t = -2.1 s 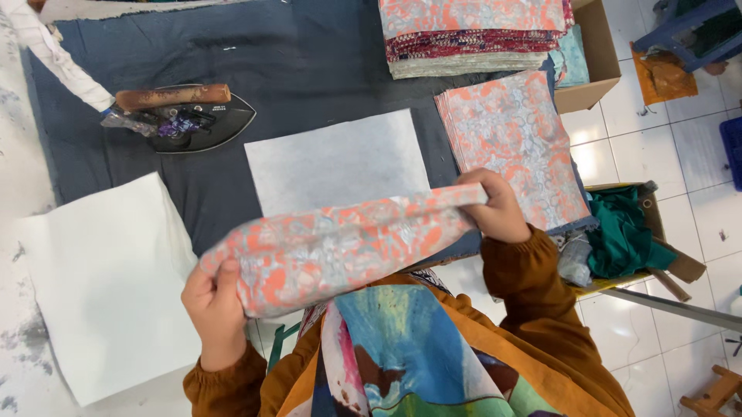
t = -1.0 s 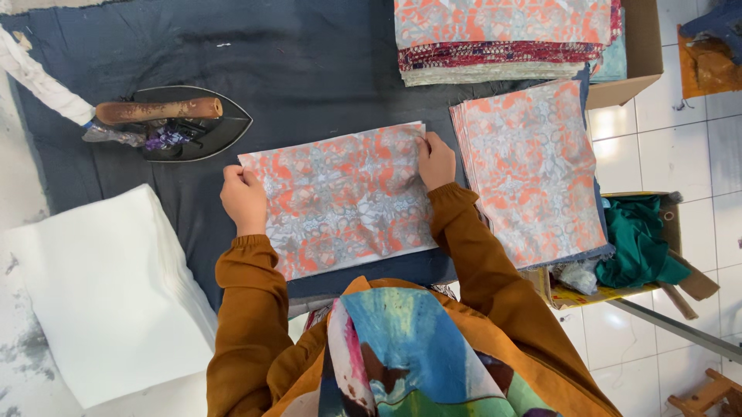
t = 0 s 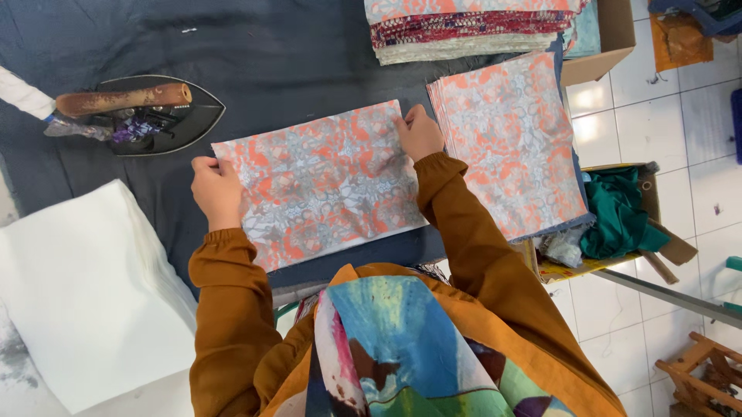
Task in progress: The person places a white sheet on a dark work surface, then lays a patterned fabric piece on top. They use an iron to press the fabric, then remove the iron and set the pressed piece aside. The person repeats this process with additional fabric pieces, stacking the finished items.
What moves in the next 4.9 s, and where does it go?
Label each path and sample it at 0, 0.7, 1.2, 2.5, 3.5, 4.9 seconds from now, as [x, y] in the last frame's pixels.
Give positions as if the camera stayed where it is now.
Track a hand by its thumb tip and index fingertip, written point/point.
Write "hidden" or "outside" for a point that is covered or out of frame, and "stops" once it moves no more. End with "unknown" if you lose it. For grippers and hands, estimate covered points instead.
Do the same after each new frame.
orange and grey patterned fabric piece: [321, 185] [323, 194] [324, 193] [323, 201] [319, 195] [322, 194]
left hand: [225, 161]/[216, 165] [245, 228]/[228, 221] [262, 262]/[244, 253] [254, 271]/[236, 261] [262, 270]/[249, 266] [257, 242]/[228, 240]
right hand: [396, 121]/[411, 123] [411, 166]/[419, 159] [418, 206]/[430, 198] [432, 232]/[426, 229] [416, 225]/[426, 228] [414, 199]/[421, 180]

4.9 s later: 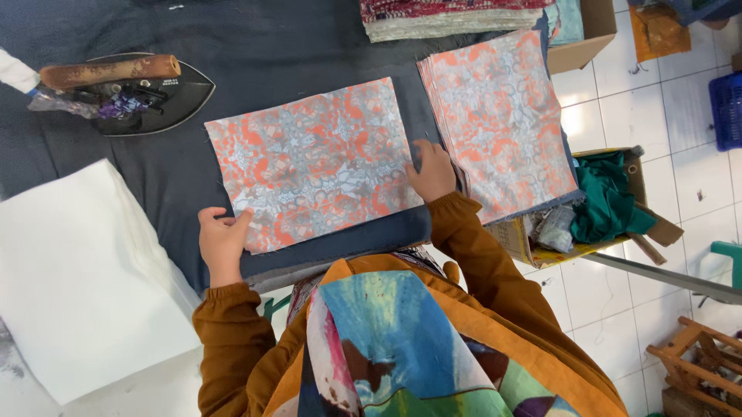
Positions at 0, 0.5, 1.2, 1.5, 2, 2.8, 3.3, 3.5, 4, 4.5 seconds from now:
orange and grey patterned fabric piece: [314, 164] [319, 152] [317, 153] [315, 153] [315, 152] [319, 150] stops
black iron with wooden handle: [137, 93] [137, 93] [137, 93] [137, 93] [137, 93] [137, 93] [137, 93] [143, 84] [248, 112] [270, 155]
left hand: [250, 214]/[221, 213] [297, 161]/[277, 129] [271, 141]/[250, 110] [280, 177]/[264, 148] [311, 205]/[300, 171] [274, 158]/[248, 125] [218, 126]/[199, 91] [138, 55]/[128, 39] [270, 75]/[231, 60] [297, 162]/[292, 119]
right hand: [407, 167]/[413, 148] [358, 153]/[343, 127] [357, 122]/[362, 84] [357, 177]/[352, 131] [355, 206]/[336, 163] [365, 131]/[373, 87] [364, 128]/[372, 85] [367, 125]/[372, 87] [376, 116]/[371, 84] [376, 115]/[372, 83]

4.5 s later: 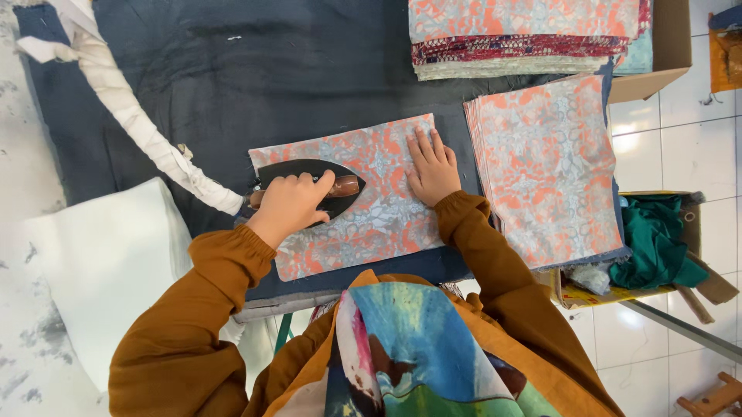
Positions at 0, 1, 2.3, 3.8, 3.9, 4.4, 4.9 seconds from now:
black iron with wooden handle: [301, 192] [304, 209] [356, 154] [424, 239] [450, 258] [354, 277] [251, 166]
left hand: [325, 218]/[326, 178] [321, 230]/[323, 212] [371, 165]/[364, 131] [436, 248]/[435, 238] [463, 263]/[465, 259] [373, 292]/[366, 277] [265, 159]/[240, 135]
right hand: [411, 170]/[410, 139] [411, 170]/[412, 139] [430, 277]/[422, 262] [490, 276]/[490, 263] [517, 280]/[520, 268] [444, 268]/[442, 254] [437, 275]/[431, 264]

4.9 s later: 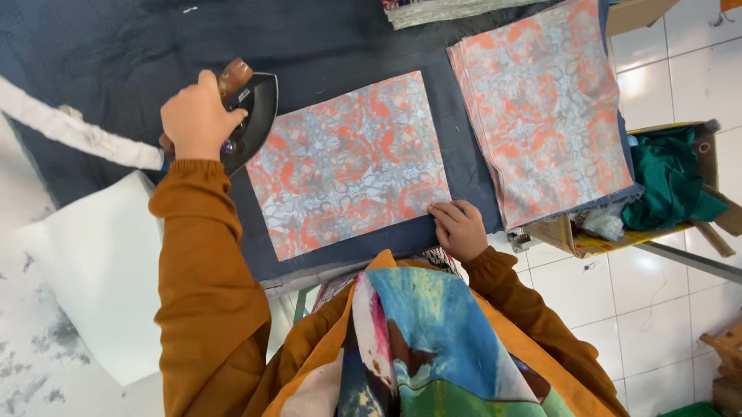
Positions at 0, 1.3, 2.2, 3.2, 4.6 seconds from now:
orange and grey patterned fabric piece: [345, 164] [345, 164] [345, 164] [345, 164] [330, 143]
black iron with wooden handle: [230, 122] [310, 108] [400, 48] [261, 139] [52, 54]
left hand: [245, 114]/[213, 90] [333, 109]/[315, 80] [421, 48]/[418, 18] [274, 135]/[248, 110] [267, 180]/[270, 170]
right hand: [438, 217]/[431, 206] [439, 197]/[443, 189] [453, 218]/[446, 202] [456, 210]/[453, 204] [378, 248]/[378, 234]

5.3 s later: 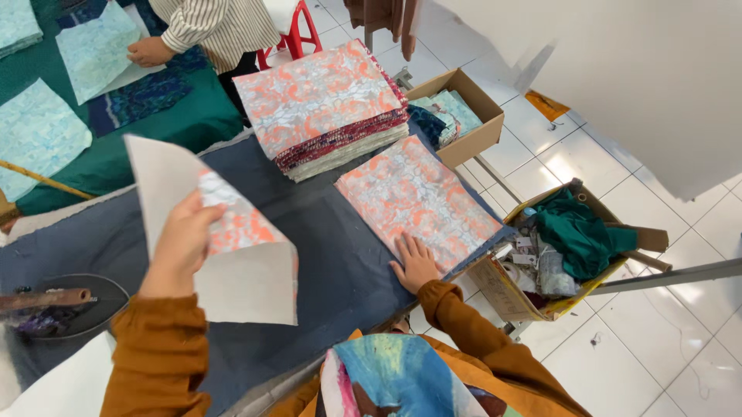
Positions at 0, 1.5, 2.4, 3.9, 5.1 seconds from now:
orange and grey patterned fabric piece: [232, 226] [330, 87] [317, 96] stops
left hand: [225, 210]/[231, 194] [282, 128]/[256, 124] outside [249, 390]/[236, 374] outside
right hand: [392, 263]/[398, 239] [405, 266]/[404, 243] [402, 260]/[401, 243] [349, 326]/[343, 323] [380, 366]/[364, 357]

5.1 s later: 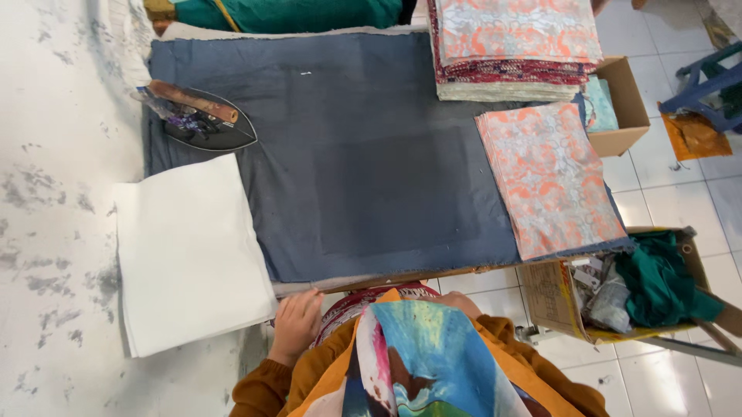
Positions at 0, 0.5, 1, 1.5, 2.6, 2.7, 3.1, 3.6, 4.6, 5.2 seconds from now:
white sheet: [191, 253] [191, 253] [185, 260] [180, 267] [371, 219] [376, 202] [389, 191] [399, 190] [175, 202] [181, 260]
white sheet: hidden hidden hidden hidden [372, 221] [377, 203] [389, 193] [357, 173] [391, 187] [383, 193]
left hand: [310, 301]/[310, 288] [179, 323]/[149, 341] [153, 337]/[149, 351] [173, 310]/[176, 307] [280, 190]/[269, 193] [278, 160]/[270, 162] [331, 167]/[328, 168] [374, 211]/[375, 209] [120, 269]/[121, 273] [319, 236]/[302, 230]
right hand: [434, 308]/[421, 293] [422, 272]/[417, 260] [422, 272]/[417, 259] [420, 269]/[417, 260] [452, 178]/[452, 168] [462, 175]/[465, 168] [457, 171]/[461, 165] [429, 184]/[435, 155] [435, 207]/[448, 184] [455, 210]/[457, 198]

